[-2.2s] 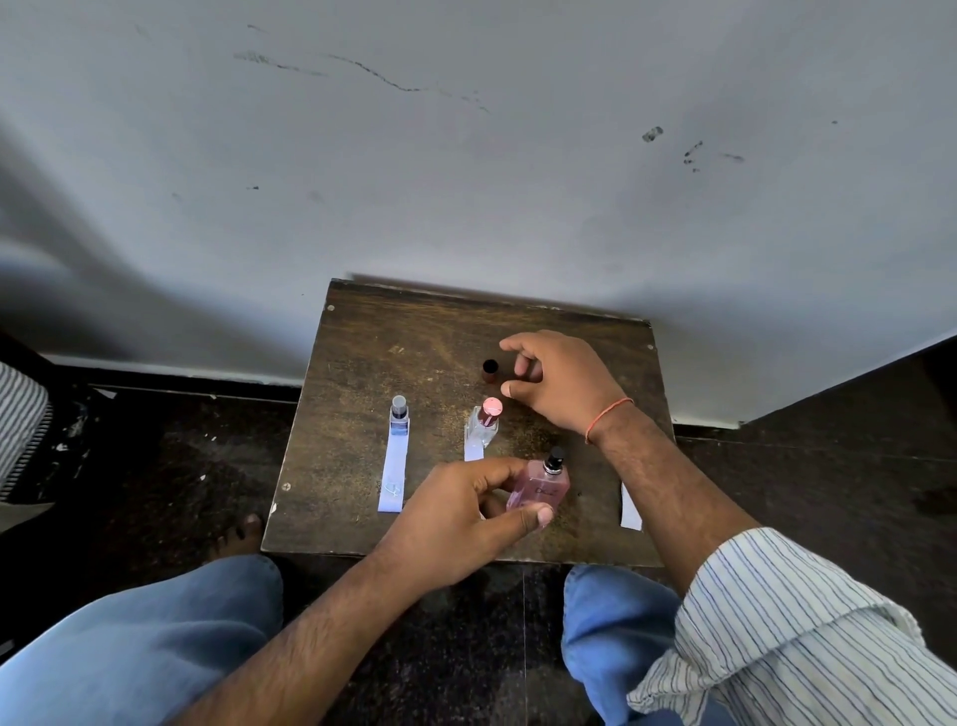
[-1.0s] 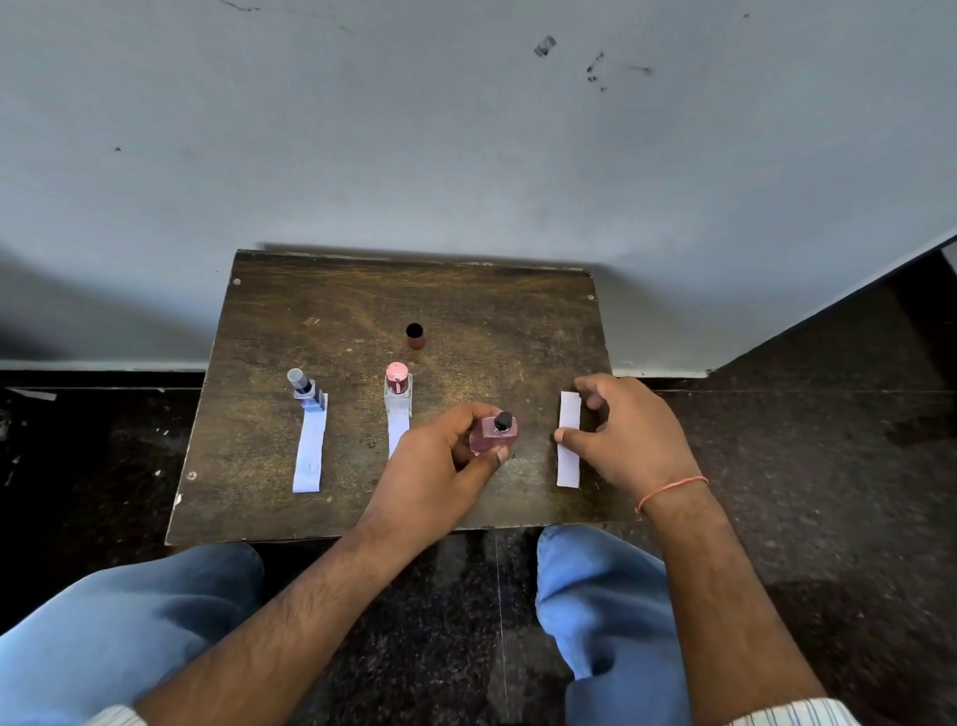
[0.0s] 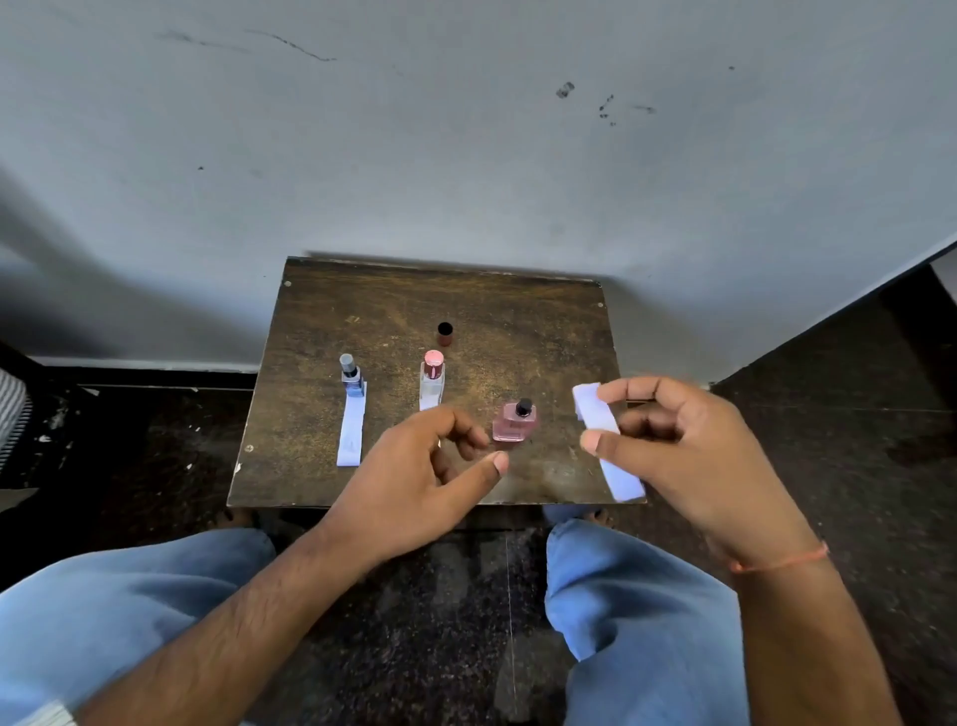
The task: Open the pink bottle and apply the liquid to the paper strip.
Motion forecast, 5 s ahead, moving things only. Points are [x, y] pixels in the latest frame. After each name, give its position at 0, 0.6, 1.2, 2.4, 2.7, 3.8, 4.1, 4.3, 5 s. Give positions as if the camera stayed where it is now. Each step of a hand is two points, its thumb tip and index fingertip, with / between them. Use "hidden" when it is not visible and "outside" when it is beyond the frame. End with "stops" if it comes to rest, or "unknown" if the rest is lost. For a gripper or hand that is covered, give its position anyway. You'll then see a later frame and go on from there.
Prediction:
white paper strip: [607, 442] [417, 471] [421, 483] [394, 446] [397, 438] [425, 478] [431, 467] [420, 473] [419, 479]
white paper strip: [607, 442] [404, 470] [411, 479] [407, 445] [402, 439] [592, 405] [589, 423] [584, 422] [537, 387]
left hand: [502, 459]/[487, 436] [414, 477]/[432, 474] [436, 481]/[416, 505] [381, 434]/[405, 460] [390, 426]/[416, 444] [441, 462]/[461, 435] [445, 478]/[465, 417] [440, 476]/[444, 393] [449, 445]/[468, 456]
right hand: [583, 441]/[599, 402] [457, 464]/[415, 443] [436, 445]/[432, 443] [455, 462]/[429, 447] [453, 436]/[422, 462] [615, 416]/[617, 411] [605, 436]/[611, 436] [598, 433]/[618, 428] [506, 436]/[511, 410]

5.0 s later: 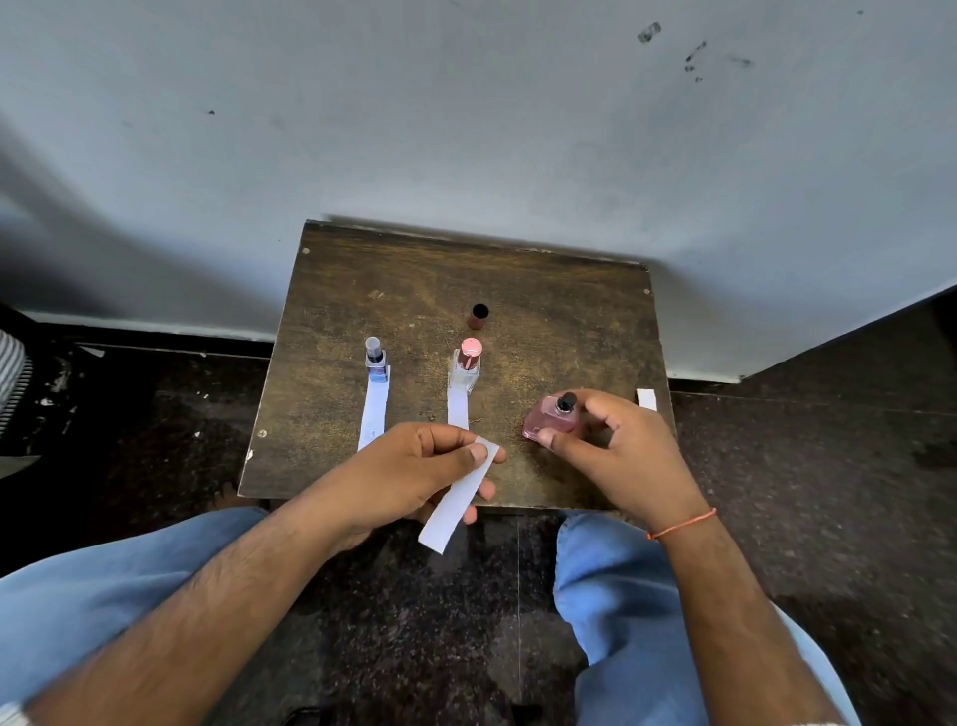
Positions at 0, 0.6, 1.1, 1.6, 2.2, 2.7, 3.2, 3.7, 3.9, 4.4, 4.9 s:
pink perfume bottle: [553, 419] [569, 405] [575, 416] [555, 401] [540, 413] [551, 416] [545, 428] [522, 434] [524, 430] [523, 436] [566, 419]
white paper strip: [459, 494] [461, 461] [505, 469] [508, 460] [489, 468] [468, 448] [484, 449] [491, 460] [487, 457] [495, 465] [493, 446]
left hand: [482, 445]/[503, 458] [470, 441]/[475, 469] [506, 448]/[500, 470] [501, 444]/[492, 464] [494, 452]/[499, 450] [479, 425]/[495, 446] [492, 429]/[502, 461] [501, 441]/[514, 463] [496, 435]/[506, 463] [499, 452]/[515, 450] [496, 434]/[498, 467]
right hand: [543, 435]/[548, 406] [562, 404]/[543, 364] [601, 361]/[540, 393] [580, 362]/[526, 382] [554, 369]/[538, 400] [581, 356]/[549, 422] [553, 373]/[520, 419] [514, 393]/[502, 426] [519, 393]/[508, 415] [513, 402]/[504, 414] [577, 353]/[535, 416]

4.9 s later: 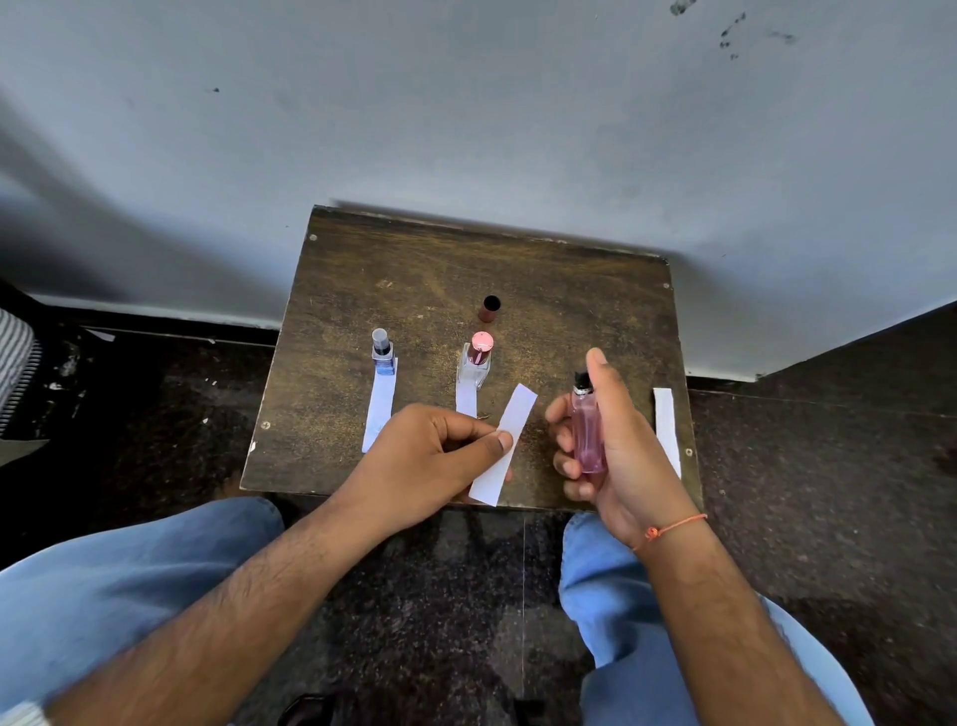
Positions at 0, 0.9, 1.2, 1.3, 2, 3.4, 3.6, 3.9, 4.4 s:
pink perfume bottle: [588, 428] [605, 414] [606, 412] [607, 413] [598, 435] [581, 398] [583, 394] stops
white paper strip: [502, 445] [521, 448] [518, 445] [519, 444] [522, 445] [551, 425] stops
left hand: [506, 432]/[507, 466] [526, 435]/[536, 464] [523, 432]/[534, 461] [523, 429]/[533, 460] [522, 432]/[533, 456] [561, 484]/[565, 467] [578, 519]/[575, 446] [578, 527]/[568, 441] [574, 533]/[568, 445]
right hand: [594, 350]/[547, 415] [569, 383]/[575, 427] [572, 372]/[580, 430] [568, 376]/[580, 431] [572, 385]/[555, 418] [552, 411]/[584, 425] [553, 415]/[581, 416] [552, 416]/[562, 380] [557, 403]/[567, 366]

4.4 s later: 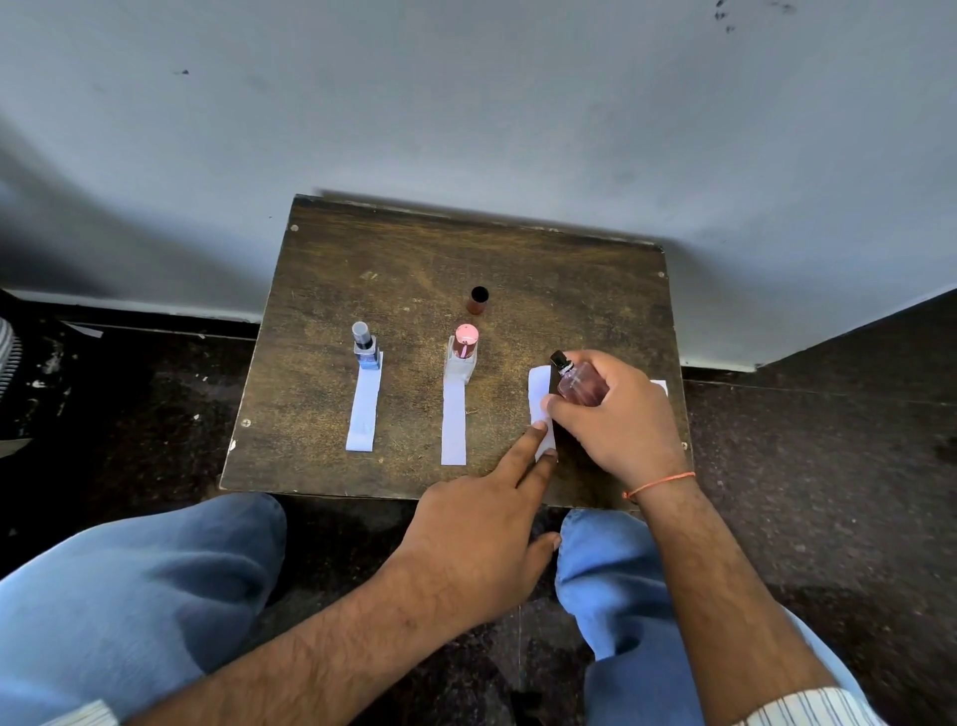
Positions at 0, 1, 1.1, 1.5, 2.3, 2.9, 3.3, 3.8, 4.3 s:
pink perfume bottle: [580, 382] [584, 348] [562, 356] [505, 387] [472, 407] [492, 421] stops
metallic pink bottle cap: [477, 299] [477, 299] [477, 299] [477, 299] [486, 293] [581, 355] [562, 345] [535, 378] [514, 379]
left hand: [565, 530]/[559, 440] [543, 431]/[527, 363] [538, 421]/[522, 357] [516, 420]/[500, 393] [458, 430]/[455, 393] [486, 444]/[481, 406] [484, 439]/[492, 400] stops
right hand: [548, 396]/[558, 359] [561, 357]/[569, 334] [537, 372]/[548, 340] [529, 365]/[509, 348] [472, 302]/[476, 278] [572, 370]/[594, 342] [555, 372]/[548, 332] [541, 397]/[538, 360] [523, 387]/[515, 348]

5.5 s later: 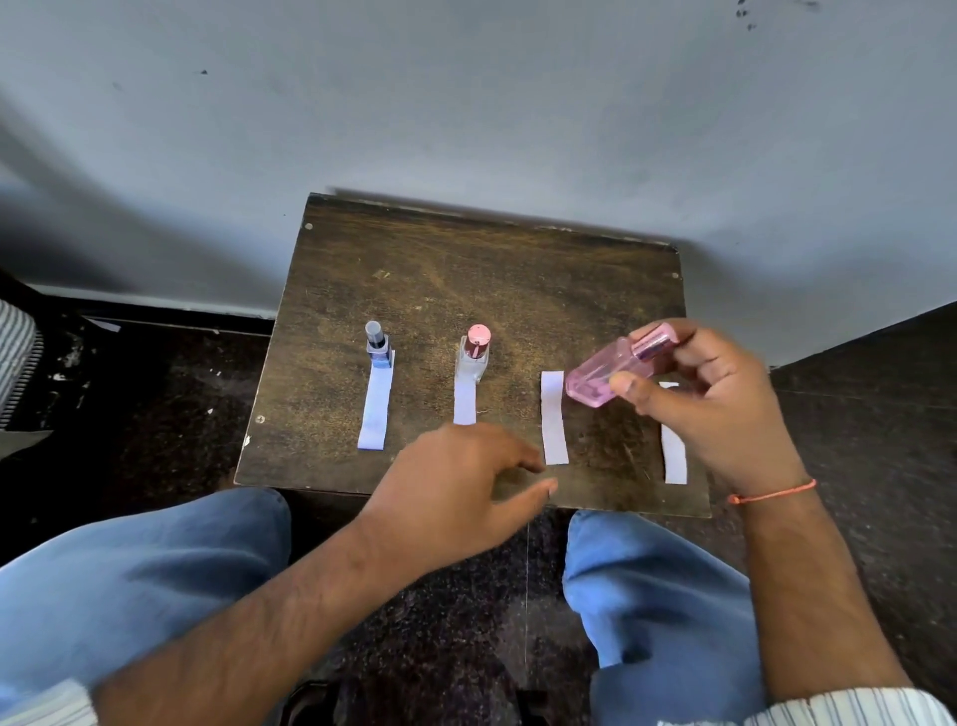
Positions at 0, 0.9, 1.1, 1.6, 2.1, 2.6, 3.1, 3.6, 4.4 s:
pink perfume bottle: [609, 371] [566, 370] stops
metallic pink bottle cap: [653, 341] [584, 346] stops
white paper strip: [673, 446] [673, 446] [673, 446] [673, 446] [673, 446] [673, 446] [706, 440] [713, 437] [727, 440]
left hand: [554, 486]/[542, 461] [572, 526]/[570, 446] [569, 526]/[569, 447] [567, 520]/[565, 454] [565, 509]/[564, 461] [570, 495]/[578, 450] [592, 491]/[607, 462] [587, 490]/[606, 462] [566, 485]/[582, 457]
right hand: [617, 385]/[628, 345] [564, 381]/[572, 341] [565, 377]/[571, 337] [565, 379]/[572, 337] [567, 380]/[571, 334] [606, 369]/[620, 332] [674, 416]/[699, 414] [668, 416]/[679, 407] [667, 401]/[661, 390]

